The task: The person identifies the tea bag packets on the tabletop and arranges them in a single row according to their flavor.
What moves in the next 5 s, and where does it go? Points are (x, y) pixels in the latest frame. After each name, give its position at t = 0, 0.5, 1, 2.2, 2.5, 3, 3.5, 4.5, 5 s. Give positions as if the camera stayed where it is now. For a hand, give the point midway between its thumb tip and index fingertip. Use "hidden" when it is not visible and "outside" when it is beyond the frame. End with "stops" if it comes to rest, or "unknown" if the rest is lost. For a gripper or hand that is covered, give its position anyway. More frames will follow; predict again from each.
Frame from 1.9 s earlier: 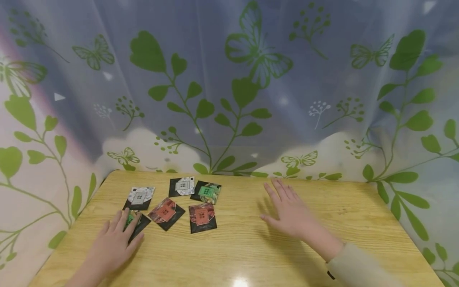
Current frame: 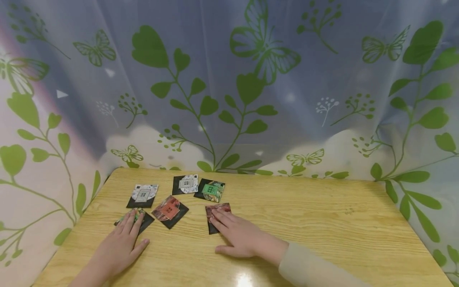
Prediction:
red and black tea bag packet: (219, 218) (249, 214) (282, 212) (335, 216) stops
right hand: (213, 228) (241, 223) (272, 219) (322, 222) (323, 221) (314, 213) (273, 208) (191, 210) (170, 219)

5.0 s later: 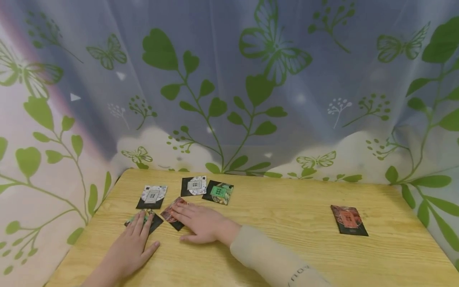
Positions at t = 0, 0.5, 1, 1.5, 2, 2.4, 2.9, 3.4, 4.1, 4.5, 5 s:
red and black tea bag packet: (178, 214) (189, 216) (213, 218) (238, 220) (264, 216) (285, 213) (307, 215) stops
green and black tea bag packet: (143, 223) (143, 223) (143, 223) (143, 223) (143, 223) (143, 223) (143, 223) (143, 223) (143, 223) (150, 222) (167, 223)
right hand: (178, 220) (189, 224) (212, 228) (236, 230) (259, 225) (277, 222) (295, 222) stops

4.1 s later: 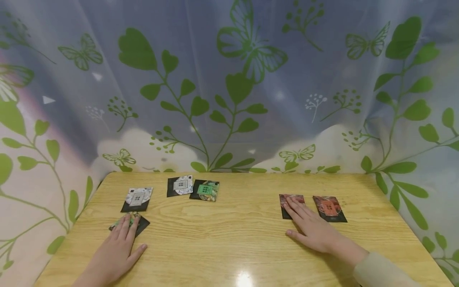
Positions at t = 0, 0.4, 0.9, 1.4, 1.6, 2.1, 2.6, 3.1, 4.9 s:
green and black tea bag packet: (130, 225) (136, 225) (153, 224) (184, 224) (202, 223) (232, 217) (253, 211) hidden (261, 208)
left hand: (149, 226) (154, 227) (169, 227) (196, 227) (211, 228) (240, 222) (259, 217) unknown

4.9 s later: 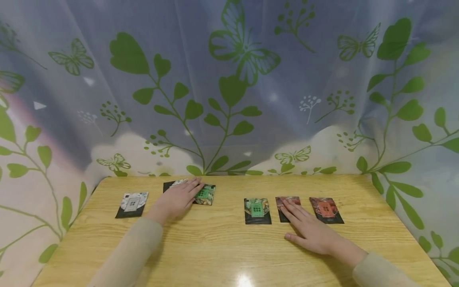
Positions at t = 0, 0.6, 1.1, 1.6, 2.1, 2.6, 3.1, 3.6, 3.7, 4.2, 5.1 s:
green and black tea bag packet: (202, 194) (202, 195) (206, 199) (207, 204) (204, 204) (208, 209) (222, 212) stops
left hand: (202, 189) (207, 193) (212, 197) (209, 197) (211, 202) (219, 209) (232, 211) (234, 211) (234, 211) (216, 206) (171, 185)

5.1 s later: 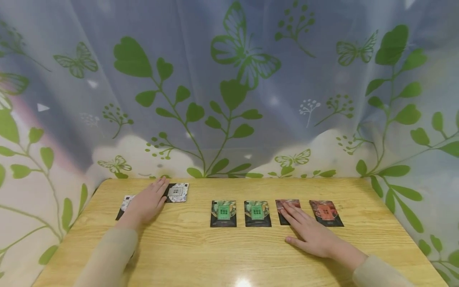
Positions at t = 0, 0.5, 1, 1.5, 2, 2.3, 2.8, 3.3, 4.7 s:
white and black tea bag packet: (174, 192) (174, 193) (174, 200) (180, 203) (182, 206) (182, 207) (185, 210) (184, 213) (189, 213)
left hand: (171, 187) (174, 190) (179, 196) (185, 198) (186, 201) (181, 200) (187, 206) (188, 209) (194, 210)

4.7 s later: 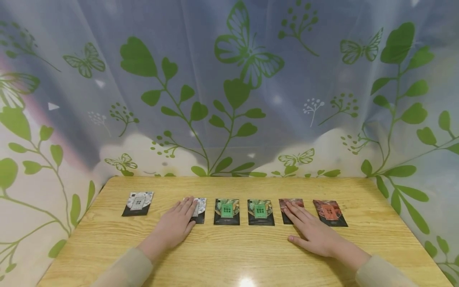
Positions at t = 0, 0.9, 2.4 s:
white and black tea bag packet: (138, 203) (138, 202) (157, 210)
left hand: (198, 208) (155, 198) (167, 206)

